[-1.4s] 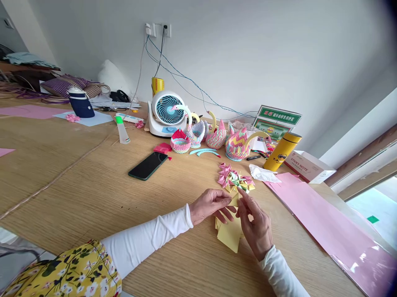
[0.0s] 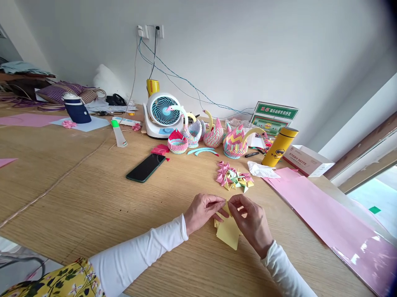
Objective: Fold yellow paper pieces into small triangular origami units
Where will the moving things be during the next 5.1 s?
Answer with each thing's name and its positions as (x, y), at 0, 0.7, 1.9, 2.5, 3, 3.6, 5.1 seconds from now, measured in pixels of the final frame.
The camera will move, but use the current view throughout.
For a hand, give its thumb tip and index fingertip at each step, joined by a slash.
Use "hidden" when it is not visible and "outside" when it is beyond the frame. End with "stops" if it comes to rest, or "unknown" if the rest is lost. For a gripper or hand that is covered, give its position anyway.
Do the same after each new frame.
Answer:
left hand: (228, 204)/(232, 207) (229, 203)/(232, 207) (228, 205)/(228, 205) (226, 199)/(225, 197) (229, 203)/(229, 205) (228, 202)/(226, 208) (228, 207)/(224, 202)

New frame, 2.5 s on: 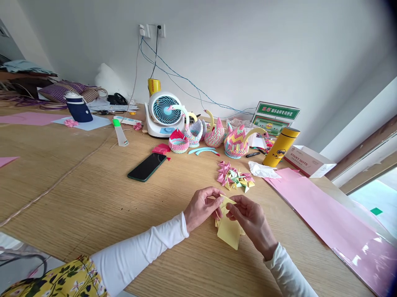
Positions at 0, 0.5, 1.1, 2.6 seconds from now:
left hand: (227, 199)/(225, 197) (230, 202)/(230, 204) (229, 202)/(227, 207) (229, 207)/(225, 202)

